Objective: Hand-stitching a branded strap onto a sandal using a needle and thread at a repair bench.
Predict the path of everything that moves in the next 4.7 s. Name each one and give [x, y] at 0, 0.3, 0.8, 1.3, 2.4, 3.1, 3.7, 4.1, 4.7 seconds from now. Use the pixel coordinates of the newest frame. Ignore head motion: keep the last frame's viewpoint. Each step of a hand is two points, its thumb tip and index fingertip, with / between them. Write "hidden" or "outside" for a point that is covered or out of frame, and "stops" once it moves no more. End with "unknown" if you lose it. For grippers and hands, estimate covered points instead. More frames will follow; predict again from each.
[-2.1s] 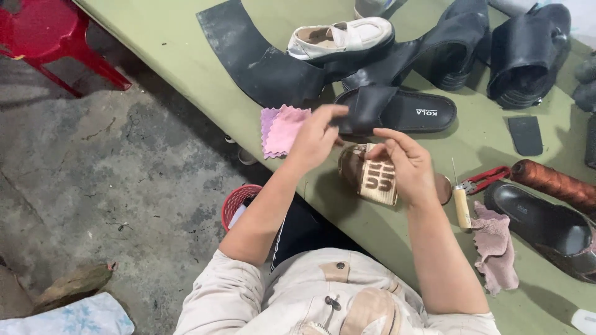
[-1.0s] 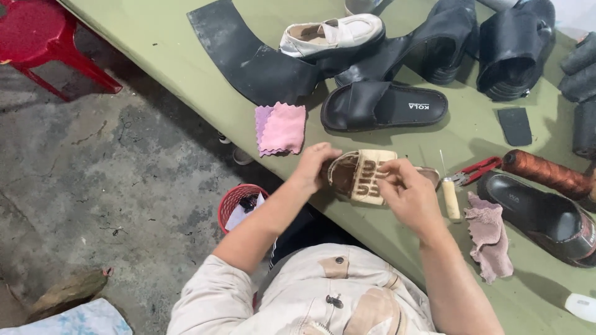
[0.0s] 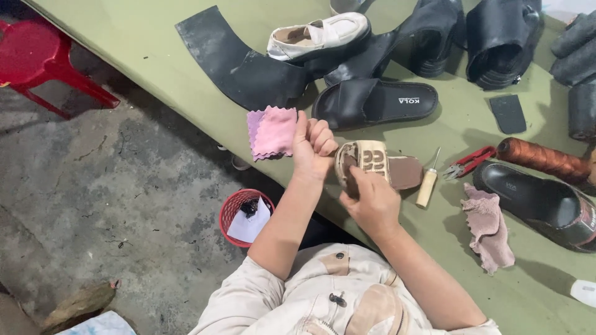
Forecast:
brown sandal with woven logo strap: [374, 165] [377, 168] [377, 167] [377, 172] [366, 177] [375, 195] [378, 186] [362, 187] [364, 188]
left hand: [302, 113]/[307, 139] [313, 123]/[302, 145] [335, 158]/[339, 161] [335, 154]/[333, 157] [334, 141]/[336, 137] [373, 147]/[377, 147] [392, 141]/[390, 147] [382, 149]/[380, 153] [380, 154]/[379, 154]
right hand: [347, 185]/[354, 169] [362, 187]/[365, 173] [354, 190]/[357, 172] [396, 167]/[410, 143] [349, 132]/[357, 142] [386, 163]/[396, 165] [401, 161]/[407, 165] [440, 166]/[448, 158] [413, 190]/[426, 180]

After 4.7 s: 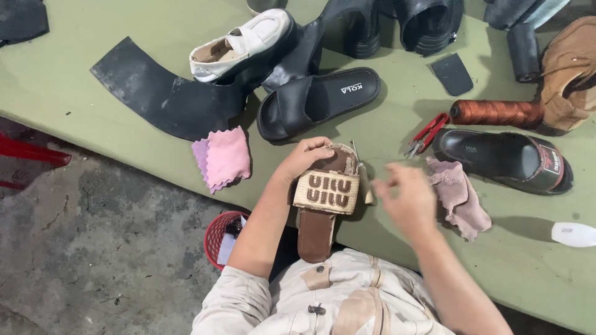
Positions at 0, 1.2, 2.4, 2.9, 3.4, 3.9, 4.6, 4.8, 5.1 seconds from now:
brown sandal with woven logo strap: [326, 195] [332, 199] [337, 205] [336, 207] [335, 206] [334, 207] [325, 210] stops
wooden-handled awl: [365, 183] [469, 198] [390, 178] [386, 186] [380, 190] [382, 186] [358, 187] [360, 186] [373, 177]
strand of brown stitching thread: hidden [391, 165] [355, 161] [355, 169] [357, 164] [358, 166] [340, 169] stops
left hand: [335, 155]/[334, 155] [328, 140]/[341, 148] [346, 145]/[345, 146] [348, 164]/[347, 165] [356, 158]/[352, 158] [353, 162]/[350, 159] [341, 161]/[345, 162] [337, 163]/[343, 163] [343, 169]/[344, 165]
right hand: [376, 182]/[387, 168] [440, 192]/[446, 185] [363, 173]/[366, 168] [361, 175]/[362, 171] [359, 175]/[360, 172] [355, 173]/[360, 161] [349, 174]/[350, 166] [348, 174]/[351, 166] [353, 172]/[355, 167]

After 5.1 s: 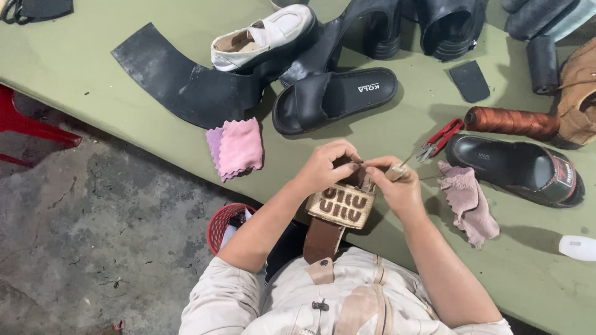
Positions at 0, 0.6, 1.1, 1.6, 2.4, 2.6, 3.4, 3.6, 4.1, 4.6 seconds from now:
brown sandal with woven logo strap: [338, 207] [339, 197] [338, 195] [334, 190] [333, 191] [333, 192] stops
wooden-handled awl: [397, 171] [381, 152] [388, 145] [376, 185] [357, 165] [357, 163] [352, 160] [356, 161] [366, 162] [374, 159]
strand of brown stitching thread: [362, 165] [357, 149] [358, 148] [399, 159] stops
left hand: [357, 167]/[358, 162] [352, 145]/[352, 147] [349, 146]/[349, 142] [334, 144]/[335, 140] [341, 147]/[339, 143] [344, 153]/[339, 144] [341, 151]/[336, 149] [339, 150]/[335, 147] [342, 150]/[331, 151] [342, 151]/[331, 152]
right hand: [367, 171]/[369, 166] [356, 150]/[361, 144] [360, 150]/[365, 146] [373, 190]/[375, 173] [366, 186]/[359, 165] [367, 185]/[360, 165] [369, 173]/[357, 163] [357, 163]/[358, 164] [378, 170]/[374, 164] [369, 160]/[377, 158]

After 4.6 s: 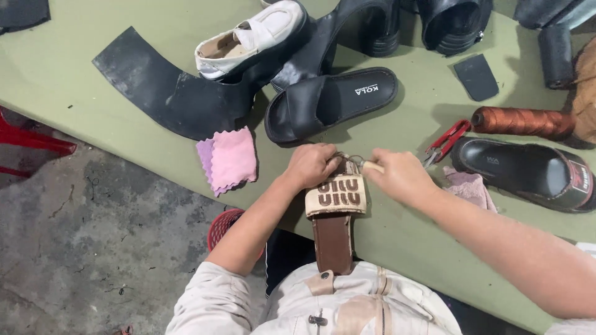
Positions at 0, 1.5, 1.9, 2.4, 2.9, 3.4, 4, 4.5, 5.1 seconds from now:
brown sandal with woven logo strap: [335, 203] [329, 204] [335, 199] [329, 200] [342, 218] [348, 234] [348, 242] [347, 246] [366, 261]
wooden-handled awl: [372, 168] [343, 166] [357, 164] [342, 163] [380, 200] [384, 228] [379, 224] [379, 230] [410, 259]
left hand: [339, 159]/[327, 159] [334, 161]/[324, 158] [333, 159]/[324, 156] [328, 154]/[322, 155] [349, 185]/[335, 168] [352, 209]/[335, 202] [354, 208]/[335, 203] [352, 211]/[330, 205] [327, 180]/[314, 175]
right hand: [366, 170]/[375, 167] [352, 169]/[349, 166] [356, 163]/[357, 169] [352, 167]/[347, 160] [374, 208]/[385, 186] [381, 242]/[391, 222] [368, 243]/[380, 217] [383, 238]/[378, 249] [422, 263]/[411, 271]

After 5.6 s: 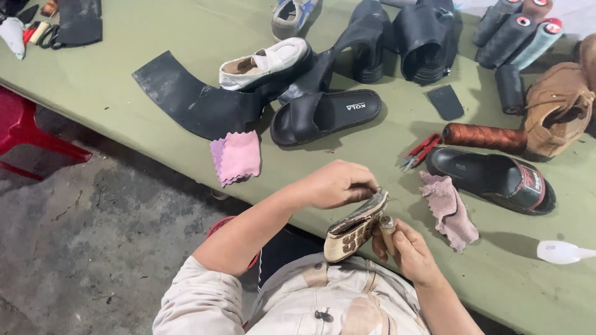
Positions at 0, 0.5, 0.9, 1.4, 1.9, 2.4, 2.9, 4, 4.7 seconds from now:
wooden-handled awl: [388, 233] [383, 229] [383, 230] [380, 229] [382, 232] [377, 231] stops
strand of brown stitching thread: hidden [371, 180] [385, 198] [377, 197] [359, 189] [354, 192] [381, 196] [363, 187] [379, 200]
left hand: [372, 194]/[375, 193] [361, 173]/[355, 178] [371, 186]/[364, 192] [358, 191]/[353, 198] [363, 179]/[356, 182] [363, 180]/[358, 183] [362, 191]/[358, 195] [352, 190]/[356, 189] [352, 192]/[369, 187]
right hand: [396, 234]/[395, 251] [391, 230]/[374, 231] [392, 232]/[380, 240] [389, 230]/[366, 229] [392, 228]/[374, 238] [380, 236]/[374, 246] [379, 230]/[374, 245] [376, 234]/[382, 224] [370, 239]/[377, 227]

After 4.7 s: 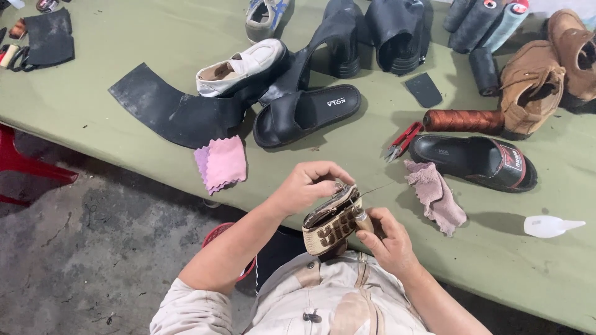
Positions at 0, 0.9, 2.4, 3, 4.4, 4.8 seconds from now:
wooden-handled awl: [363, 221] [365, 218] [370, 239] [367, 237] [360, 236] [360, 235]
strand of brown stitching thread: [366, 192] [339, 178] [346, 188] [345, 187] [335, 184] [338, 181]
left hand: [336, 186]/[352, 180] [323, 178]/[321, 178] [341, 192]/[340, 188] [340, 187]/[340, 192] [323, 187]/[318, 193] [332, 186]/[335, 179]
right hand: [360, 231]/[366, 219] [365, 225]/[368, 217] [361, 180]/[357, 181] [365, 183]/[360, 184] [352, 175]/[345, 176] [351, 178]/[349, 177]

